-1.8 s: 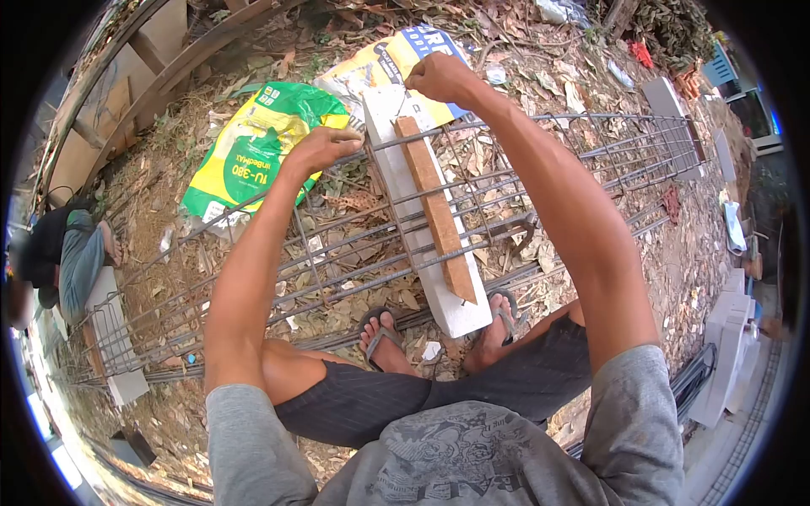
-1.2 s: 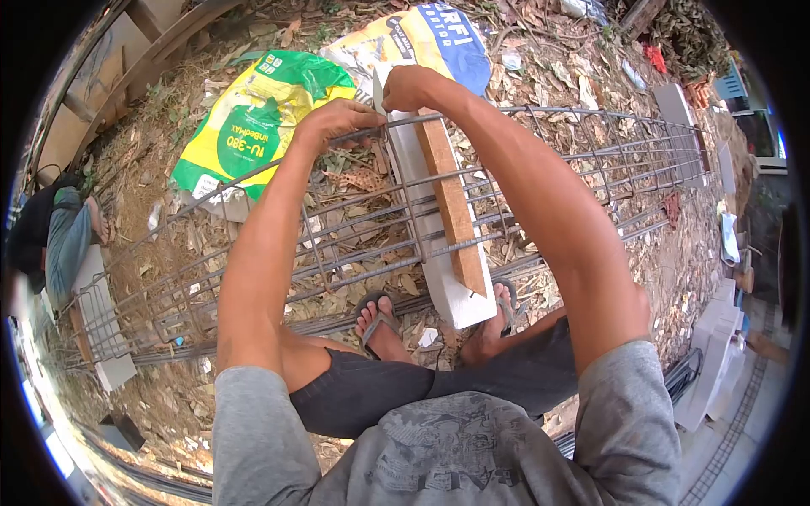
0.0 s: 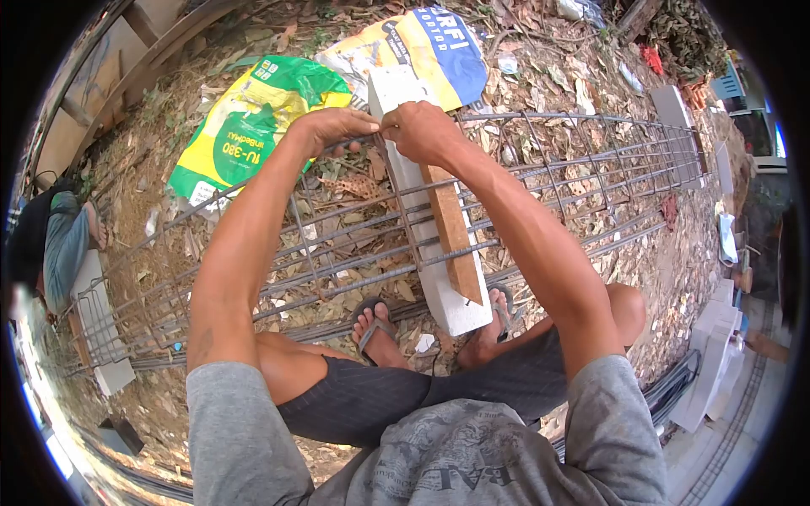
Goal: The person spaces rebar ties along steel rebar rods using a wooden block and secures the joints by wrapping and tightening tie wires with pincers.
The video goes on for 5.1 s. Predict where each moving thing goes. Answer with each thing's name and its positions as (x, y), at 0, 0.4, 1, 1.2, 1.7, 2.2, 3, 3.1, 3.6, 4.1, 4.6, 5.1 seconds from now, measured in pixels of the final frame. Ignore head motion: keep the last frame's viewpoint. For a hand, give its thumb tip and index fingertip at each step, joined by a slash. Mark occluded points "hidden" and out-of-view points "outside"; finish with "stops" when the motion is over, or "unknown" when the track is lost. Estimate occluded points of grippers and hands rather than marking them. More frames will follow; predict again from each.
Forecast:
thin tie wire: (381, 129) (378, 132) (380, 131) (379, 131) (378, 130) (377, 133) (374, 144) (374, 140) (377, 147) (375, 138) (372, 129) (369, 120)
left hand: (380, 128)/(381, 129) (378, 128)/(379, 133) (379, 127)/(384, 143) (377, 126)/(385, 142) (377, 126)/(379, 147) (377, 129)/(379, 137) (371, 144)/(374, 127) (371, 142)/(373, 126) (376, 143)/(373, 130) (367, 141)/(368, 134) (366, 142)/(365, 128) (370, 144)/(367, 127)
right hand: (392, 136)/(387, 129) (393, 152)/(389, 135) (386, 119)/(401, 126) (385, 120)/(403, 127) (376, 111)/(386, 108) (372, 163)/(375, 150) (345, 180)/(348, 175) (343, 183)/(348, 179) (340, 199)/(343, 199) (323, 187)/(327, 170) (320, 185)/(314, 172) (378, 118)/(376, 132)

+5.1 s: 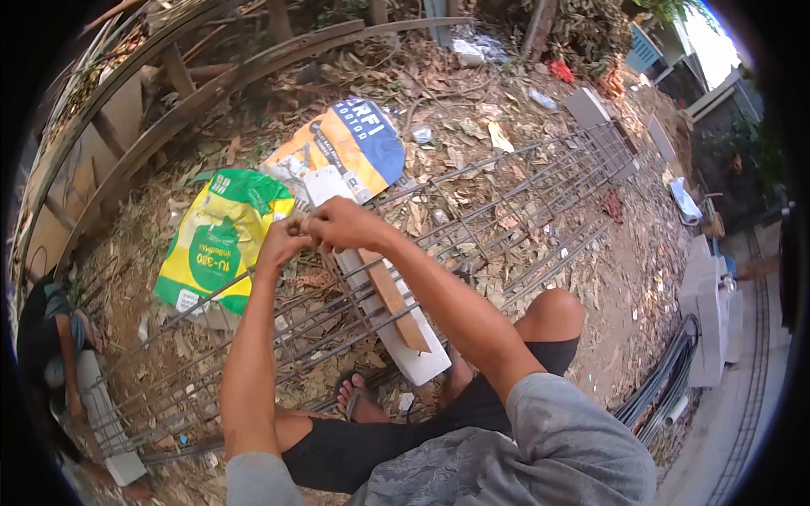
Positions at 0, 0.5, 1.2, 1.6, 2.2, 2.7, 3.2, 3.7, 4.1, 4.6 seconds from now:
steel pincers: (464, 269) hidden hidden hidden (468, 275) (508, 211) (335, 198) (327, 189) (326, 196) (341, 197)
right hand: (306, 227)/(309, 236) (299, 212)/(310, 209) (315, 224)/(312, 222) (328, 223)/(327, 203) (460, 282)/(464, 279) (475, 229)/(454, 217) (345, 179)/(327, 187) (330, 164)/(301, 181) (315, 169)/(308, 185) (358, 191)/(346, 180)

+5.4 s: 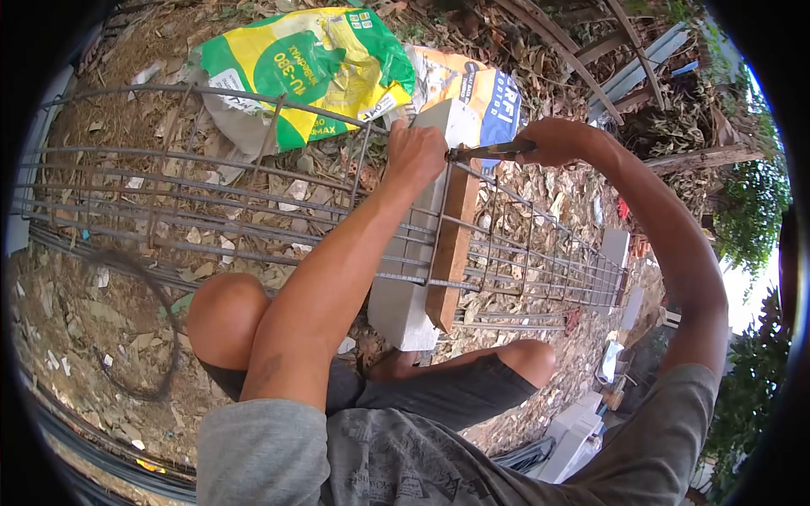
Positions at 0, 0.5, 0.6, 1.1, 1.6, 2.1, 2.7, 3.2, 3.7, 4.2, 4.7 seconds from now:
thin tie wire: (448, 154) (449, 155) (448, 155) (449, 156) (449, 154) (455, 147) (463, 148) (449, 151) (460, 152) stops
left hand: (432, 147)/(435, 156) (432, 151)/(437, 154) (431, 150)/(434, 155) (431, 152)/(440, 153) (431, 152)/(441, 153) (458, 140)/(458, 138) (467, 133)/(461, 131) (443, 138)/(449, 129) (442, 146)/(468, 146) (444, 148)/(470, 149) (440, 143)/(455, 139)
right hand: (519, 162)/(525, 159) (528, 163)/(522, 125) (523, 152)/(525, 124) (526, 174)/(535, 161) (529, 149)/(525, 123) (536, 140)/(520, 129) (530, 135)/(531, 131) (523, 149)/(530, 145) (525, 157)/(521, 156) (529, 182)/(545, 176) (535, 158)/(519, 128)

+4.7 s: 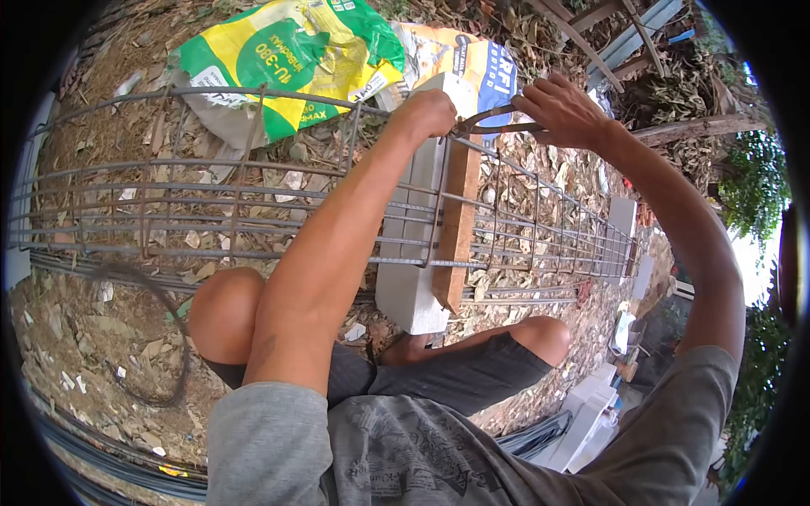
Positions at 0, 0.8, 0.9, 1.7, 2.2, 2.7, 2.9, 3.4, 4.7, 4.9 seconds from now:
steel pincers: (497, 121) (498, 128) (499, 132) (518, 146) (512, 283) (447, 280) (475, 279) (546, 259) (492, 263) (492, 263)
thin tie wire: (454, 128) (452, 129) (452, 129) (458, 120) (536, 272) (593, 252) (634, 329) (475, 290) (469, 313) (465, 322)
left hand: (435, 118)/(450, 113) (435, 120)/(456, 111) (434, 120)/(456, 113) (437, 120)/(456, 110) (546, 268)/(541, 257) (610, 246)/(601, 232) (653, 334)/(647, 308) (480, 295)/(473, 281) (452, 311)/(434, 311) (438, 326)/(427, 325)
right hand: (536, 128)/(517, 97) (541, 152)/(540, 131) (546, 163)/(540, 147) (539, 159)/(546, 174) (528, 307)/(519, 291) (477, 331)/(484, 306) (500, 336)/(506, 309) (568, 289)/(565, 281) (502, 314)/(504, 315) (500, 321)/(495, 316)

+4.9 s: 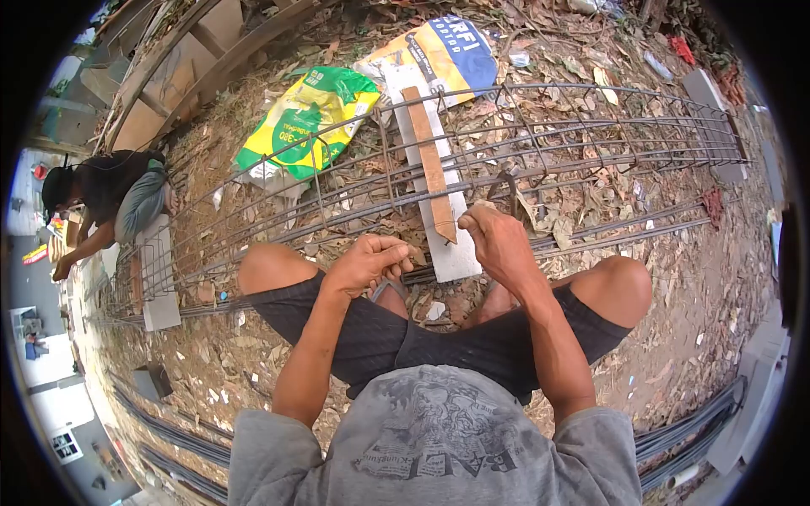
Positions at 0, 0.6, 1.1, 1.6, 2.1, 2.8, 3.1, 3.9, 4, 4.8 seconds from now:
thin tie wire: (434, 238) (422, 256) (428, 245) (427, 257) (422, 246) (435, 214) (427, 226) (419, 255) stops
left hand: (403, 248)/(411, 255) (406, 254)/(408, 249) (413, 249)/(418, 238) (421, 256)/(421, 248) (416, 239)/(415, 235) (427, 218)/(424, 205) (415, 221)/(420, 214) (397, 243)/(409, 238) (402, 244)/(410, 239) (413, 242)/(413, 230)
right hand: (465, 223)/(470, 223) (438, 263)/(437, 259) (441, 252)/(435, 251) (438, 268)/(428, 271) (428, 265)/(428, 252) (456, 225)/(455, 218) (437, 244)/(431, 231) (433, 258)/(427, 255) (437, 258)/(432, 253) (438, 267)/(430, 259)

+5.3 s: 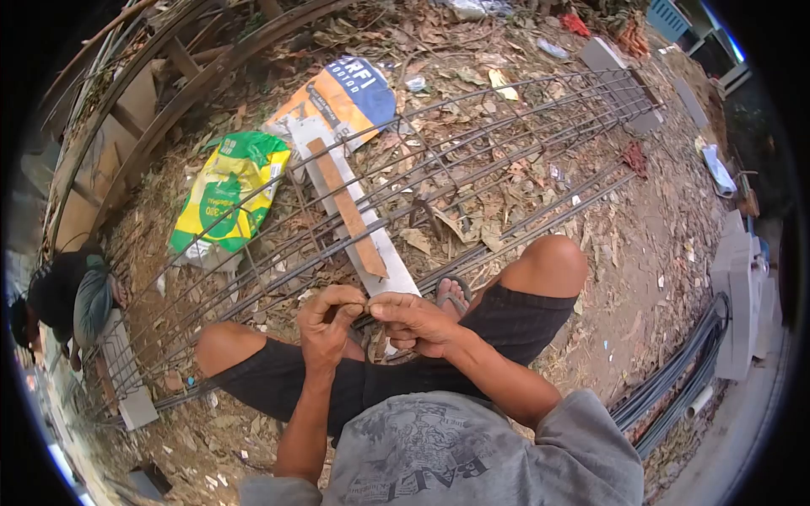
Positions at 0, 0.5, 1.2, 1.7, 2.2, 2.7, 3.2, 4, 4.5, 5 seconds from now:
thin tie wire: (367, 306) (343, 272) (292, 199) (303, 201) (306, 206) (307, 207) (312, 202) (297, 205) (307, 216) (303, 217)
left hand: (357, 304)/(355, 299) (328, 276)/(330, 263) (308, 203)/(309, 206) stops
right hand: (377, 305)/(367, 311) (358, 281)/(355, 271) (301, 189)/(309, 187) (303, 189)/(310, 189) (312, 219)/(313, 204) (309, 208)/(312, 203) (314, 194)/(317, 195) (297, 214)/(305, 217) (293, 248)/(300, 241) (269, 240)/(286, 233)

